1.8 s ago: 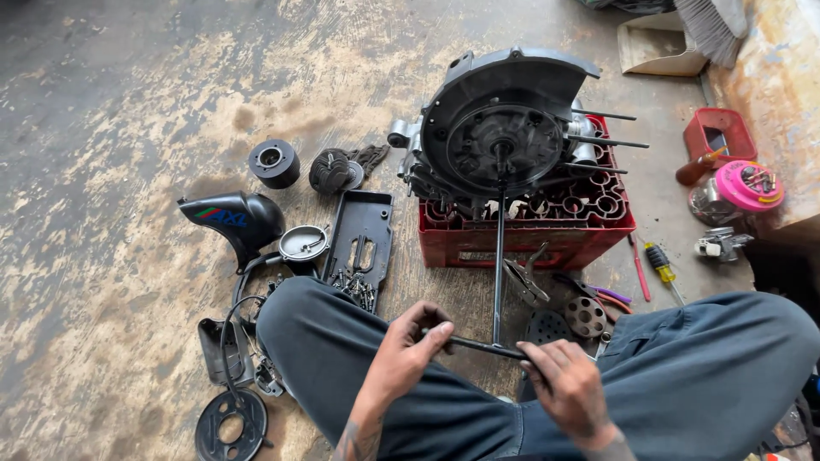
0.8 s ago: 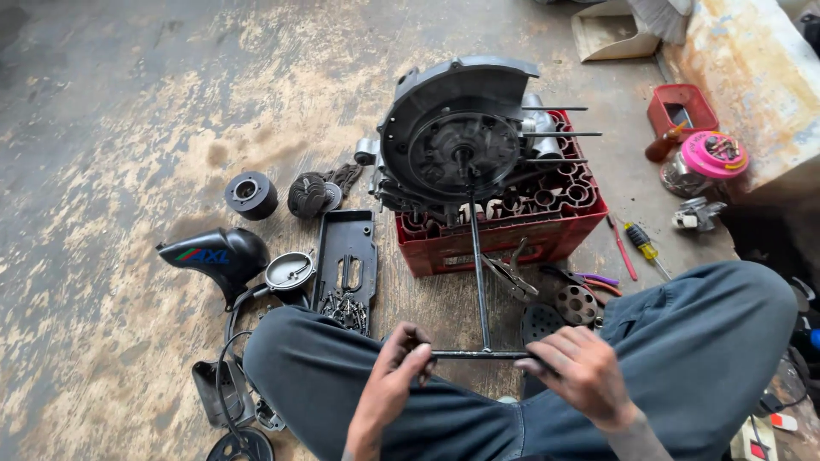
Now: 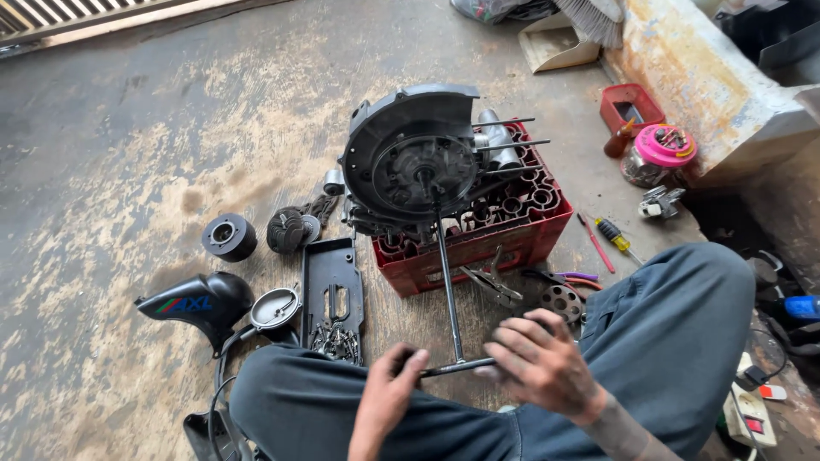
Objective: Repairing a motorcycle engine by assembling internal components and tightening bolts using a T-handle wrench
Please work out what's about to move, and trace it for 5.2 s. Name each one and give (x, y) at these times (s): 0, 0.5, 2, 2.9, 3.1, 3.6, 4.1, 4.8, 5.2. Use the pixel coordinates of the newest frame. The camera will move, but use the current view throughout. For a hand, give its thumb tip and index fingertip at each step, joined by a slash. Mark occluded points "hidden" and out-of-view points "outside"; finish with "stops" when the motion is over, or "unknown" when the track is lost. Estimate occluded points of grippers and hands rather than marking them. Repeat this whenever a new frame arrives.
left hand: (426, 359)/(429, 365) (428, 362)/(440, 326) (437, 356)/(435, 364) (438, 351)/(484, 350) (458, 364)/(502, 381) (468, 414)/(493, 432) (448, 358)/(441, 386) (363, 346)/(387, 381) (359, 354)/(387, 393)
right hand: (475, 370)/(480, 344) (457, 381)/(471, 368) (470, 369)/(466, 352) (464, 375)/(477, 332) (467, 366)/(473, 327) (464, 368)/(432, 365) (489, 348)/(499, 338) (493, 349)/(481, 323) (463, 377)/(458, 330)

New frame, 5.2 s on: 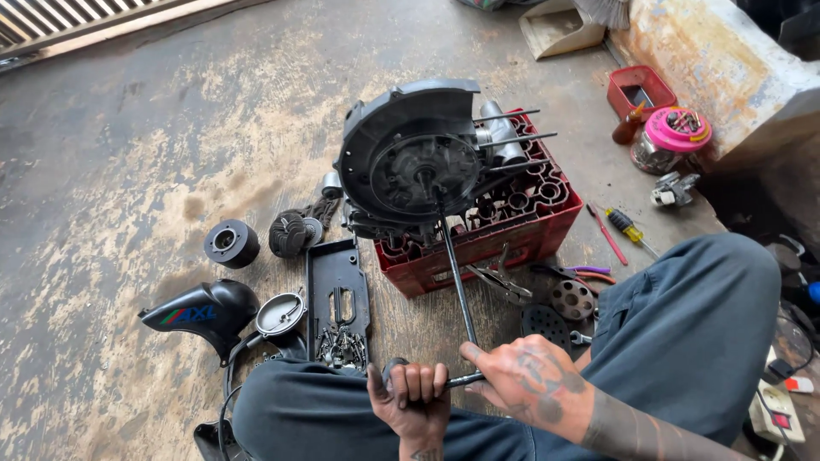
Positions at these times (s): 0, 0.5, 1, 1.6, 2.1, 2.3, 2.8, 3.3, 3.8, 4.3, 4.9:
T-handle wrench: (461, 297) (463, 303) (458, 302) (458, 297) (455, 296) (453, 302) (441, 340) (420, 318) (414, 294) (417, 285) (408, 295)
left hand: (368, 367)/(397, 407) (394, 363)/(404, 407) (432, 341)/(430, 390) (478, 333)/(475, 384) (500, 346)/(493, 391) (482, 364)/(482, 398) outside (330, 410)/(351, 431) (384, 383)/(378, 380) (401, 380)/(395, 374) (418, 362)/(410, 336)
right hand: (474, 391)/(468, 342) (465, 395)/(466, 355) (458, 397)/(462, 369) (461, 392)/(457, 361) (471, 391)/(469, 377) (496, 379)/(474, 333) (454, 357)/(437, 362) (418, 318)/(419, 323) (410, 295)/(412, 297) (413, 287)/(413, 288) (414, 285)/(403, 290)

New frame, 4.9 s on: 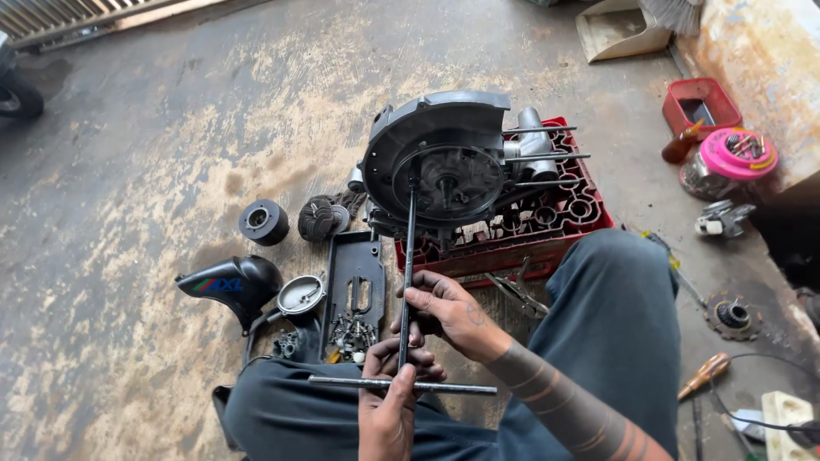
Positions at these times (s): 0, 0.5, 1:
left hand: (407, 369)/(405, 340) (407, 384)/(419, 336) (424, 405)/(410, 372)

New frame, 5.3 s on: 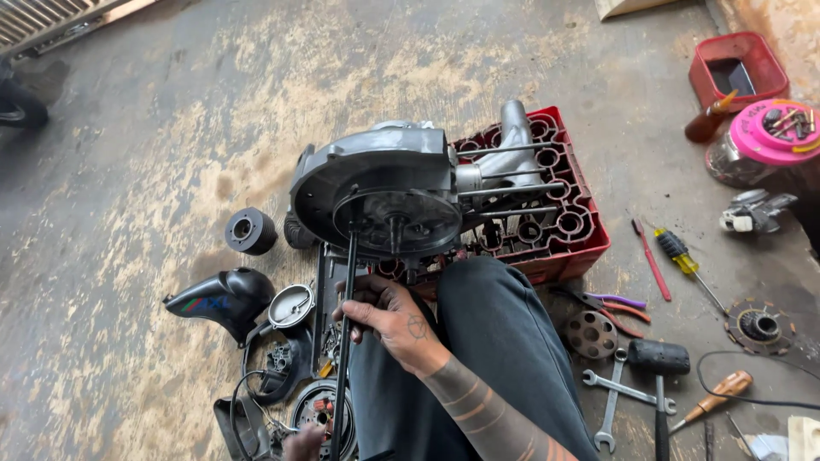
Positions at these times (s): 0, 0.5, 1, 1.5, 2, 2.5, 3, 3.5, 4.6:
T-handle wrench: (346, 339) (351, 314) (344, 326) (359, 337) (331, 388) (320, 400) (335, 390) (331, 399) (337, 394)
right hand: (346, 304)/(336, 291) (354, 290)/(345, 277) (357, 292)/(350, 284) (377, 356)/(381, 289) outside outside outside outside outside

